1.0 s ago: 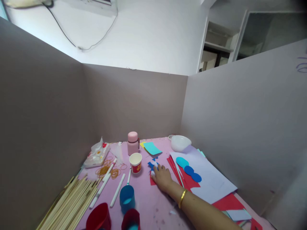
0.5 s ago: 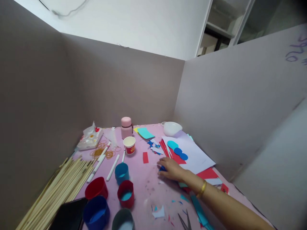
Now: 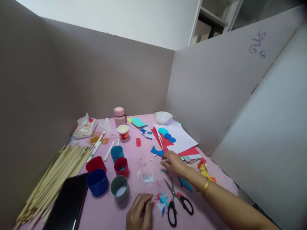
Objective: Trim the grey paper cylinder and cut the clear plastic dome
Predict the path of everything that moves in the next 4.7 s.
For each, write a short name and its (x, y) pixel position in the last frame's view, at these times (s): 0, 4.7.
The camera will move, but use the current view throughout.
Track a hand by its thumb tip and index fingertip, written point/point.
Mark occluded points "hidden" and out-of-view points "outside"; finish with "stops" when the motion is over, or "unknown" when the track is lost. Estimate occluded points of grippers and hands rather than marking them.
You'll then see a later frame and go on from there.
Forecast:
left hand: (149, 204)/(153, 200) (36, 216)/(28, 221)
right hand: (162, 165)/(163, 161) (166, 213)/(160, 207)

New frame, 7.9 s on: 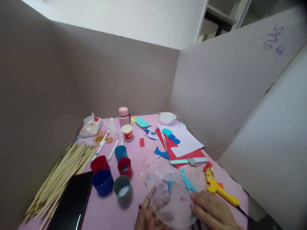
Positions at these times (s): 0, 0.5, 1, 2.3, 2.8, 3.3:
clear plastic dome lid: (173, 199) (165, 226) outside outside outside (159, 193)
black-handled scissors: (198, 207) (198, 207) (198, 207) (198, 207) (198, 206) (199, 177)
right hand: (204, 222)/(190, 211) outside outside/(164, 224) outside (207, 216)/(198, 203) (190, 178)/(188, 185)

